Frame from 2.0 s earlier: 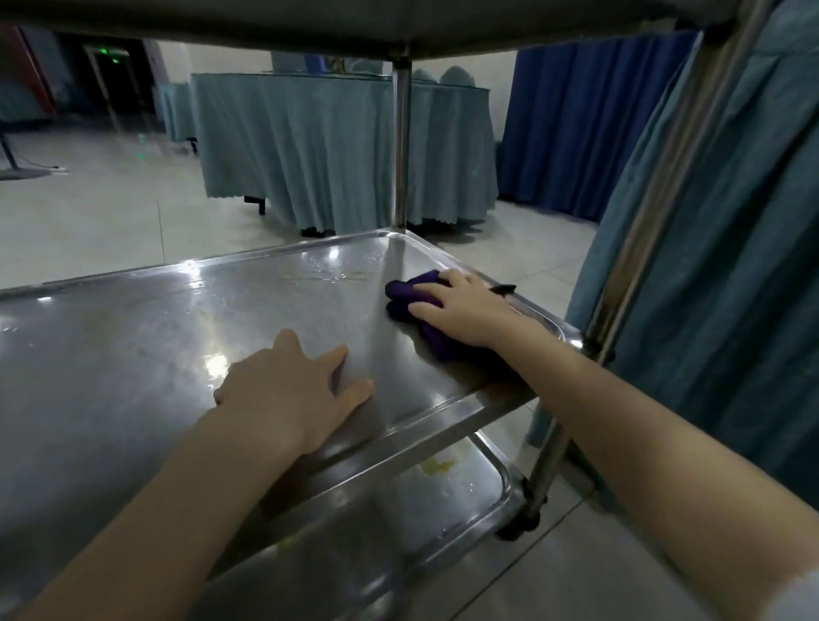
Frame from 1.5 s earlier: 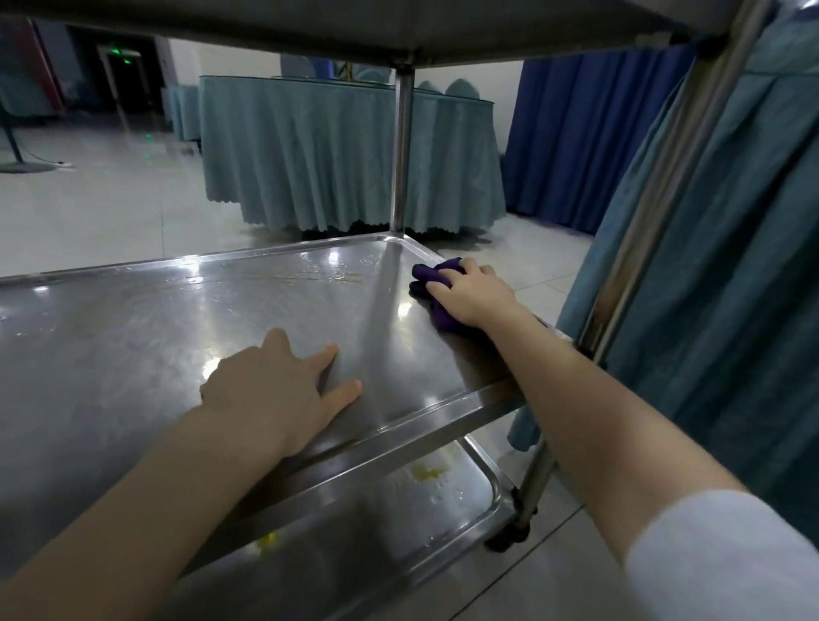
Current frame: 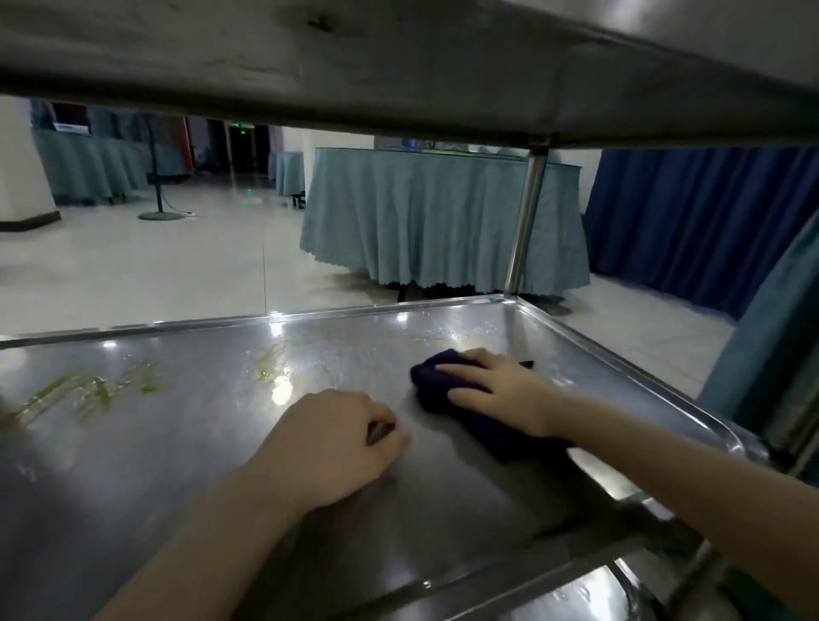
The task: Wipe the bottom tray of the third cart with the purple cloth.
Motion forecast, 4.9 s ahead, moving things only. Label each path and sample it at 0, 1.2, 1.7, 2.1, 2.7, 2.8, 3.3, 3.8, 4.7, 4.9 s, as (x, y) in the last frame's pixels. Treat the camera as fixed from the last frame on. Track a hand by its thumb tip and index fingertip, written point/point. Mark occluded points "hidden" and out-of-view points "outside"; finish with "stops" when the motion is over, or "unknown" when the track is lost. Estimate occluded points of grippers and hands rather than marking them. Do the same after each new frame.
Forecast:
purple cloth: (450, 388) (303, 397) outside (203, 401) (123, 434) (58, 459) (302, 474) (118, 572) (603, 387) (521, 375)
left hand: (409, 424)/(401, 420) outside outside outside outside outside outside outside/(36, 441) (397, 477)/(401, 441) (390, 472)/(394, 427)
right hand: (447, 390)/(434, 363) (288, 388)/(306, 369) outside (179, 382)/(226, 373) (82, 421)/(139, 400) (13, 447)/(77, 415) (272, 459)/(308, 424) (72, 588)/(121, 499) (590, 376)/(587, 359) (508, 369)/(504, 349)

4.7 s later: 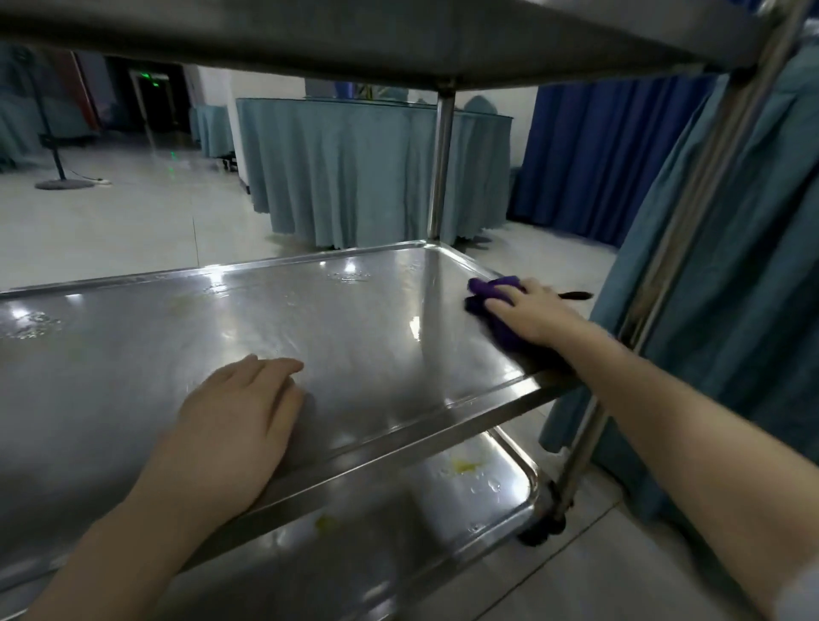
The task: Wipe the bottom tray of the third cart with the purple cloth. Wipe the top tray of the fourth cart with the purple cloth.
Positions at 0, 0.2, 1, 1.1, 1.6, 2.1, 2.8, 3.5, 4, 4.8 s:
purple cloth: (499, 309) (429, 305) (418, 388) (427, 409) outside outside outside outside outside outside
left hand: (293, 384)/(302, 359) (287, 381)/(295, 347) (311, 467)/(307, 465) (336, 500)/(309, 503) unknown
right hand: (485, 299)/(488, 287) (414, 298)/(415, 284) (404, 390)/(415, 353) (422, 413)/(427, 378) outside outside outside outside outside outside

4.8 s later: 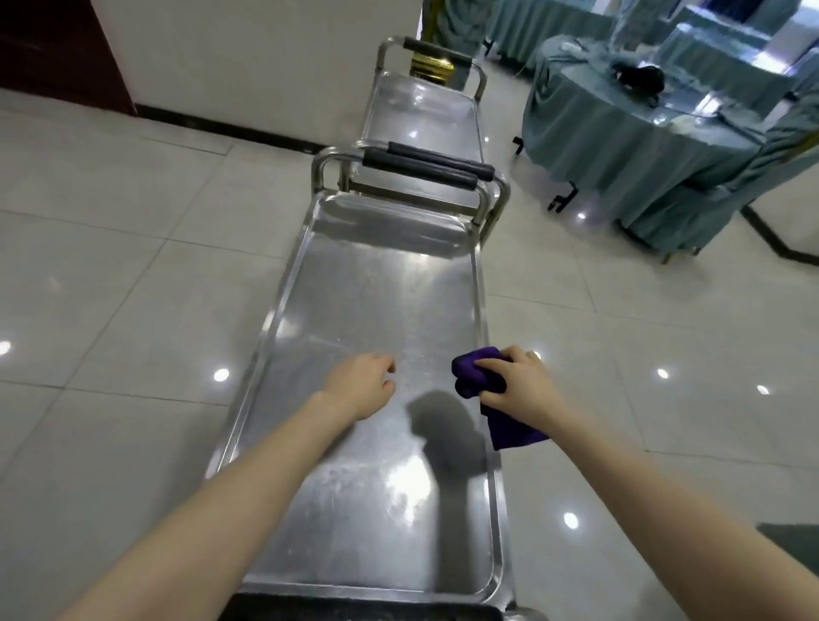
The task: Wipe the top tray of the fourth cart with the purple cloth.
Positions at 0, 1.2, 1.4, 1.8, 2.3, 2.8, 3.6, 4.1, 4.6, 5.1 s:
purple cloth: (488, 387) (578, 361) (561, 327) (560, 320) (500, 375) (426, 452) (370, 467) (361, 503) (372, 540) (433, 519)
left hand: (390, 374)/(390, 363) (515, 427)/(495, 414) (510, 396)/(491, 385) (552, 400)/(531, 397) (513, 457)/(497, 458) (450, 515)/(424, 528) (424, 520)/(398, 536) (431, 528)/(404, 538) (415, 556)/(397, 569) (430, 558)/(408, 575)
right hand: (481, 392)/(477, 361) (583, 371)/(555, 352) (566, 335)/(540, 320) (568, 326)/(540, 318) (507, 380)/(483, 375) (431, 457)/(413, 457) (376, 472)/(355, 470) (366, 509)/(344, 506) (378, 546)/(355, 554) (434, 550)/(418, 563)

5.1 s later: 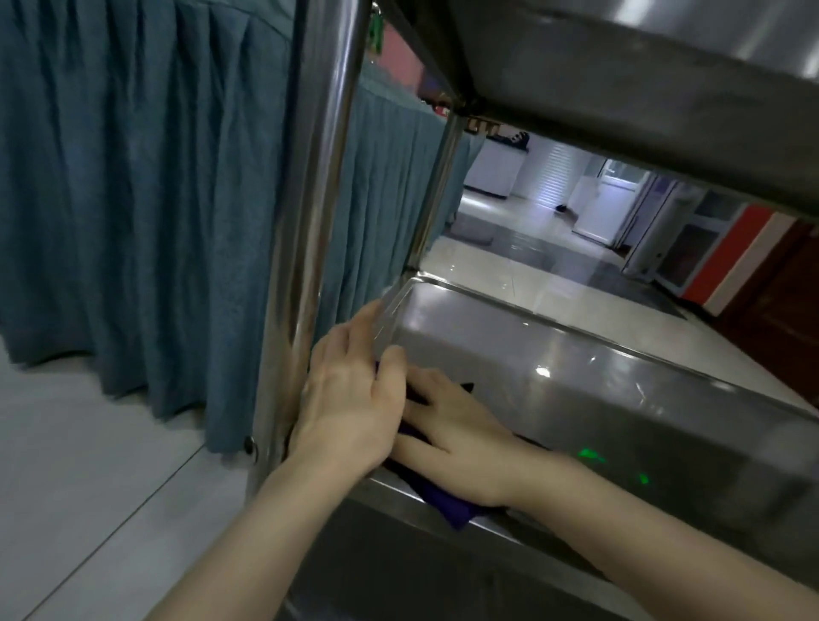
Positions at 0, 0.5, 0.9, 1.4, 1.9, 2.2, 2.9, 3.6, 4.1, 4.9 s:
purple cloth: (433, 481) (406, 335) (423, 331) (518, 476) (609, 529) (584, 400) (597, 408) (703, 471) (769, 465) outside
left hand: (387, 342)/(379, 291) (386, 339)/(383, 285) (388, 346)/(382, 307) (397, 370)/(388, 336) (547, 437)/(521, 387) (584, 440)/(567, 405) (570, 440)/(562, 409) (720, 526)/(691, 484) (774, 538)/(738, 502) outside
right hand: (372, 436)/(356, 409) (385, 346)/(383, 329) (421, 320)/(434, 310) (521, 484)/(490, 429) (620, 546)/(573, 476) (589, 395)/(585, 376) (602, 402)/(596, 381) (710, 477)/(681, 440) (776, 460)/(763, 435) outside

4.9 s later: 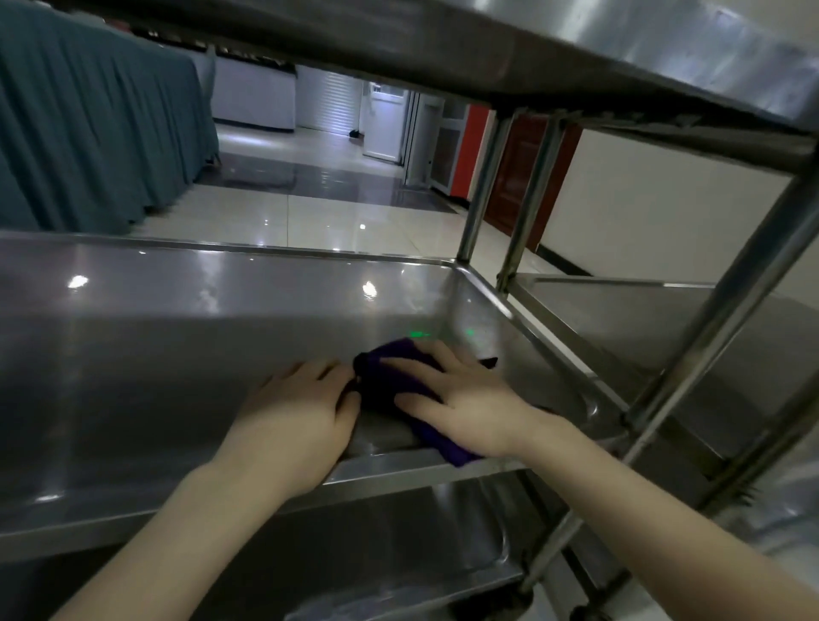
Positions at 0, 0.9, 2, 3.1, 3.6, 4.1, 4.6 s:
purple cloth: (403, 383) (482, 363) (183, 316) (524, 363) (296, 400) (170, 384) (430, 356)
left hand: (354, 383)/(360, 375) (395, 381)/(373, 376) (176, 375)/(171, 323) (191, 385)/(190, 390) (137, 386)/(161, 368) (74, 398)/(80, 397) outside
right hand: (400, 389)/(384, 349) (476, 358)/(471, 332) (169, 336)/(184, 310) (515, 359)/(526, 346) (289, 404)/(294, 360) (148, 407)/(179, 362) (416, 338)/(447, 328)

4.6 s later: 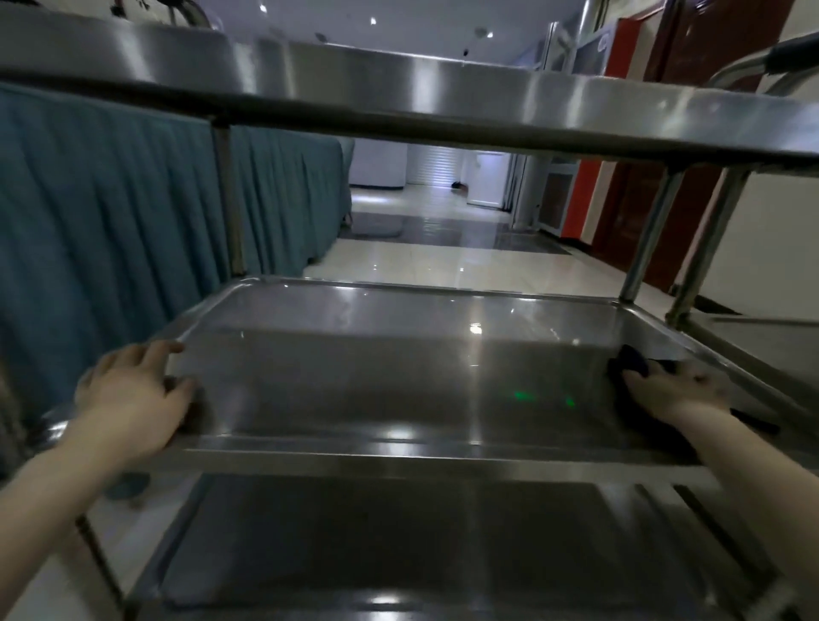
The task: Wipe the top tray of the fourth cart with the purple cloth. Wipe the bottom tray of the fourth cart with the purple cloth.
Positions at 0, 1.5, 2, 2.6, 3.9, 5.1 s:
purple cloth: (636, 384) (194, 336) (195, 374) (184, 349) (426, 335) (391, 578)
left hand: (192, 380)/(176, 360) (152, 357)/(146, 328) (160, 364)/(153, 330) (156, 363)/(160, 341) (183, 371)/(184, 361) outside
right hand: (627, 366)/(648, 360) (178, 340)/(190, 325) (182, 389)/(158, 364) (172, 360)/(170, 343) (413, 336)/(425, 320) (382, 589)/(383, 547)

